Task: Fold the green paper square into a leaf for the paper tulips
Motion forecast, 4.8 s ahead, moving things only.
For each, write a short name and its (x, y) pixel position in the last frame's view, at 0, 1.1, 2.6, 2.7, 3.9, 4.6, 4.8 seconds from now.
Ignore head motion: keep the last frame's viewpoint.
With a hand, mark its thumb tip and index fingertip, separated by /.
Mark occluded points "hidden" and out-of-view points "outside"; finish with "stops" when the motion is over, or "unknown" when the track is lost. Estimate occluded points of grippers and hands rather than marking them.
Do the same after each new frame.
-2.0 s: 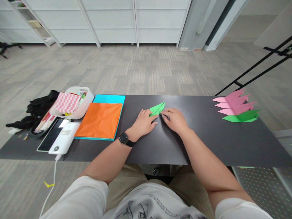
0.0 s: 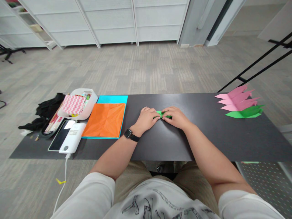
left hand: (159, 117)/(160, 118) (158, 116)/(163, 115) (159, 117)/(161, 116) (159, 117)/(162, 116) (155, 115)/(160, 111) (159, 121)/(163, 117) (159, 121)/(163, 117)
right hand: (163, 118)/(162, 119) (164, 115)/(161, 114) (167, 115)/(169, 106) (169, 115)/(170, 106) (163, 115)/(162, 112) stops

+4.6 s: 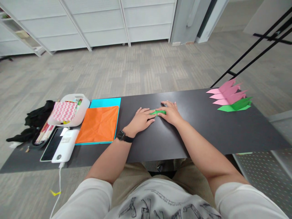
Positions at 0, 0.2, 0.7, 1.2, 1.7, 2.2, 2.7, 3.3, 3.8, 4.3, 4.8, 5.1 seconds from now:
green folded origami paper: (157, 113) (158, 113) (160, 112) (156, 115) (156, 119) (156, 119) (156, 117) (157, 116) (157, 116) (156, 113) (153, 109) (154, 111)
left hand: (154, 120)/(158, 117) (153, 120)/(157, 117) (153, 119)/(157, 117) (153, 118)/(156, 117) (153, 118)/(155, 119) (154, 118)/(154, 118) (154, 117)/(155, 116) (154, 117)/(154, 117) (154, 116)/(155, 117) (153, 114)/(154, 115) (151, 110)/(149, 112) (152, 112)/(151, 114)
right hand: (158, 113)/(156, 110) (160, 113)/(157, 110) (165, 111)/(161, 107) (158, 117)/(155, 116) (158, 117)/(155, 118) (158, 118)/(156, 118) (159, 117)/(157, 116) (158, 117)/(156, 114) (158, 117)/(157, 115) (159, 114)/(158, 114) (155, 115)/(154, 110) (158, 113)/(155, 111)

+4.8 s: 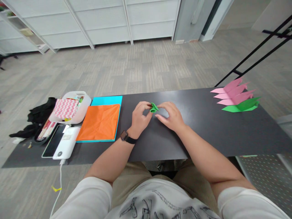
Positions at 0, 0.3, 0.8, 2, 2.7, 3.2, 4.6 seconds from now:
green folded origami paper: (154, 108) (155, 110) (156, 109) (156, 112) (155, 117) (155, 120) (159, 121)
left hand: (152, 108)/(151, 111) (154, 110)/(152, 113) (155, 111)/(154, 111) (159, 114)/(154, 116) (157, 110)/(152, 114) (155, 108)/(152, 114) (157, 111)/(153, 113)
right hand: (156, 114)/(156, 109) (160, 112)/(157, 110) (162, 112)/(157, 111) (160, 114)/(161, 116) (157, 117)/(162, 120) stops

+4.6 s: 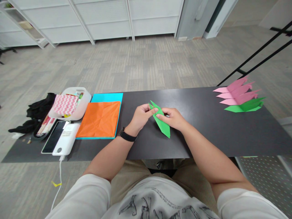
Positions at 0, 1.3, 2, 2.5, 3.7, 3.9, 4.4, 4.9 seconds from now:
green folded origami paper: (160, 119) (159, 118) (161, 113) (159, 115) (158, 118) stops
left hand: (159, 109)/(155, 111) (155, 105)/(151, 110) (162, 114)/(158, 112) (158, 116)/(154, 106) (156, 125)/(158, 118) (158, 123)/(158, 118) (158, 120)/(159, 121) (155, 118)/(157, 117)
right hand: (156, 116)/(163, 119) (156, 116)/(161, 121) (159, 109)/(162, 116) (160, 112)/(164, 116) (167, 115)/(157, 115) (167, 115)/(157, 115) (168, 115)/(157, 115) (160, 116)/(158, 117)

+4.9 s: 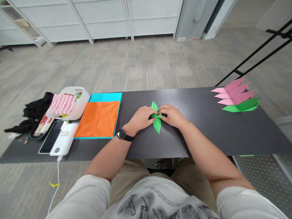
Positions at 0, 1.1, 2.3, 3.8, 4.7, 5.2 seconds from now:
green folded origami paper: (156, 117) (157, 118) (157, 119) (157, 111) (153, 103) (163, 105)
left hand: (154, 118)/(156, 117) (154, 116)/(156, 107) (154, 117)/(157, 114) (159, 113)/(153, 100) (154, 107)/(149, 104) (156, 112)/(156, 112)
right hand: (159, 116)/(157, 117) (158, 114)/(155, 107) (159, 112)/(157, 110) (162, 107)/(163, 109) (161, 106)/(161, 108) (157, 112)/(154, 110)

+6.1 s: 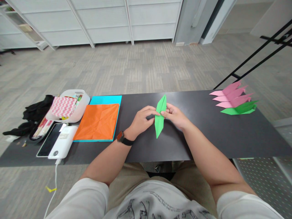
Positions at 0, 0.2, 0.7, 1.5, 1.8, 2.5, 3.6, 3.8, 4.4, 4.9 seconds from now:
green folded origami paper: (160, 116) (160, 112) (159, 106) (158, 104) (159, 104) (157, 106) (157, 107) (157, 107) (160, 110) (160, 113)
left hand: (157, 117)/(160, 116) (156, 116)/(157, 116) (155, 113)/(151, 106) (157, 113)/(151, 116) (158, 113)/(151, 117) (157, 114)/(154, 116) (155, 113)/(156, 112) (155, 113)/(157, 113) (155, 116)/(159, 117) (155, 117)/(161, 117)
right hand: (159, 113)/(158, 109) (159, 112)/(158, 110) (156, 119)/(154, 111) (157, 113)/(160, 118) (157, 113)/(159, 117) (158, 115)/(160, 118) (160, 114)/(162, 117) (160, 114)/(161, 115) (161, 109)/(161, 112) (163, 106)/(163, 110)

